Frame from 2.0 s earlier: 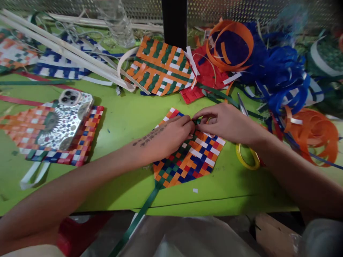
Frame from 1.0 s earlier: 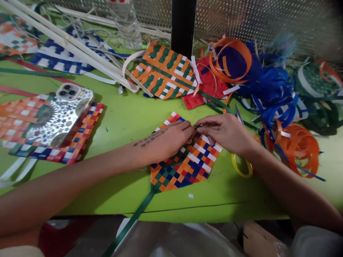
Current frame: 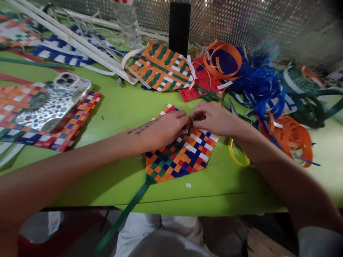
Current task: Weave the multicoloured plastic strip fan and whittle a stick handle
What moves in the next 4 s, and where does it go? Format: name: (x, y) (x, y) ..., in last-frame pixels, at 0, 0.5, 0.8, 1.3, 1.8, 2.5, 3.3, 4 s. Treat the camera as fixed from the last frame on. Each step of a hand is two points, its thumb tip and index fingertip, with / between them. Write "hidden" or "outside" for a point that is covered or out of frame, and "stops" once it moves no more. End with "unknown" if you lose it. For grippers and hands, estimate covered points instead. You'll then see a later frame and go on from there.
right hand: (194, 125)/(192, 127) (194, 124)/(192, 125) (193, 125)/(191, 125) (191, 125)/(192, 127) (191, 127)/(193, 128) (192, 128)/(191, 129) (190, 128)/(190, 129) (188, 129)/(187, 132)

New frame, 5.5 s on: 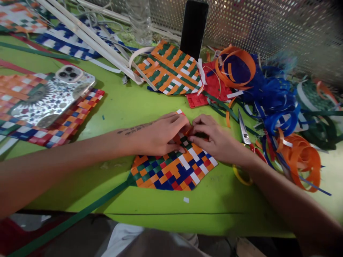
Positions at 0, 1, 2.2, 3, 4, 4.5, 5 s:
left hand: (185, 148)/(183, 135) (184, 142)/(185, 133) (179, 145)/(179, 151) (178, 143)/(178, 153) (177, 143)/(178, 152) (173, 143)/(177, 152) (173, 143)/(177, 151)
right hand: (190, 136)/(192, 140) (190, 137)/(189, 134) (190, 150)/(184, 150) (191, 148)/(183, 148) (190, 148)/(183, 149) (192, 150)/(187, 154) (192, 152)/(186, 152)

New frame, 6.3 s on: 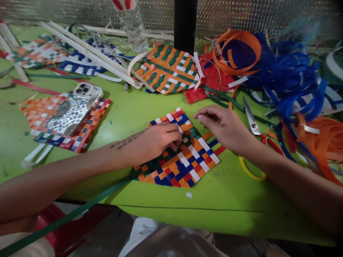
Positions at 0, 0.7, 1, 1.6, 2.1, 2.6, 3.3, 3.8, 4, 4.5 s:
multicoloured woven fan with long green strip: (177, 150) (169, 161) (168, 163) (169, 161) (164, 158) (166, 158) (162, 159) (165, 149) (168, 146) (168, 145)
left hand: (172, 139)/(177, 147) (170, 151)/(171, 158) (169, 152)/(173, 157) (167, 150)/(170, 159) (172, 155)/(167, 115) (172, 153)/(167, 112) (159, 127)/(164, 131) (154, 120)/(162, 117) (155, 120)/(161, 118) (156, 120)/(159, 120)
right hand: (195, 119)/(194, 125) (186, 154)/(190, 155) (186, 157)/(191, 157) (185, 151)/(194, 154) (186, 150)/(191, 153) (189, 147)/(197, 153) (190, 145)/(198, 150) (220, 111)/(215, 114) (210, 122)/(209, 126) (204, 133)/(207, 123)

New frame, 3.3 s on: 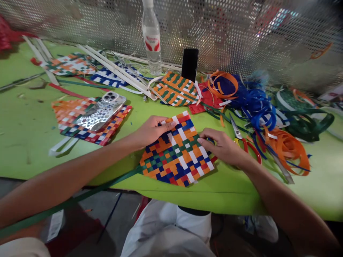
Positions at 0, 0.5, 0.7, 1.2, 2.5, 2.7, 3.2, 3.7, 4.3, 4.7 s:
multicoloured woven fan with long green strip: (178, 149) (179, 143) (180, 142) (181, 140) (177, 156) (177, 156) (177, 155) (182, 150) (177, 109) (188, 127)
left hand: (181, 124)/(179, 130) (177, 120)/(176, 121) (177, 120)/(176, 122) (177, 121)/(174, 122) (177, 141)/(189, 142) (176, 143)/(191, 143) (177, 141)/(190, 139) (194, 185)/(195, 143) (171, 115)/(169, 111) (185, 146)/(187, 130)
right hand: (198, 139)/(203, 144) (217, 118)/(213, 121) (211, 125)/(209, 129) (207, 132)/(208, 126) (197, 151)/(192, 144) (198, 148)/(191, 143) (197, 136)/(196, 138) (205, 132)/(204, 134) (238, 105)/(229, 110) (213, 136)/(197, 123)

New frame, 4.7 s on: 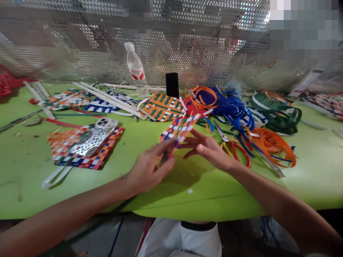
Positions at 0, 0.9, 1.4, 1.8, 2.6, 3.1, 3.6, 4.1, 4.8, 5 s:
multicoloured woven fan with long green strip: (173, 139) (175, 174) (177, 174) (175, 173) (167, 171) (164, 173) stops
left hand: (172, 157)/(174, 142) (183, 160)/(183, 152) (185, 152)/(189, 148) (185, 152)/(189, 150) (175, 155)/(182, 160) (171, 156)/(180, 164) (171, 156)/(181, 164) (176, 159)/(179, 158) (180, 162)/(180, 153) (180, 162)/(179, 154)
right hand: (192, 144)/(181, 134) (188, 151)/(189, 143) (188, 145)/(187, 140) (189, 141)/(187, 141) (180, 151)/(184, 162) (179, 159)/(181, 164) (182, 161)/(179, 161) (182, 161)/(178, 157) (180, 156)/(182, 159) (180, 157)/(182, 160)

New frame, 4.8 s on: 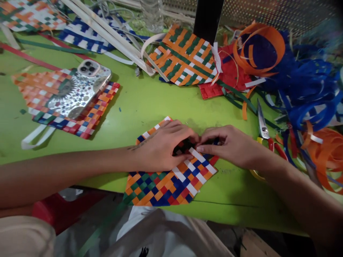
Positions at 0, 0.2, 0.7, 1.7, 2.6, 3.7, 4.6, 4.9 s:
multicoloured woven fan with long green strip: (168, 164) (168, 164) (168, 165) (167, 167) (167, 161) (171, 157) stops
scissors with red and yellow handles: (265, 133) (265, 133) (265, 133) (265, 133) (278, 143) (245, 152) (241, 150) (241, 151)
left hand: (193, 155)/(195, 143) (194, 154)/(194, 143) (193, 151)/(191, 142) (188, 145)/(191, 135) (189, 132)/(191, 135) (188, 128)/(194, 133) stops
right hand: (196, 149)/(197, 150) (195, 149)/(196, 151) (194, 150)/(198, 146) (194, 137)/(192, 137) (277, 156)/(287, 155) (243, 173)/(251, 162) (240, 171)/(246, 157) (239, 172)/(249, 166)

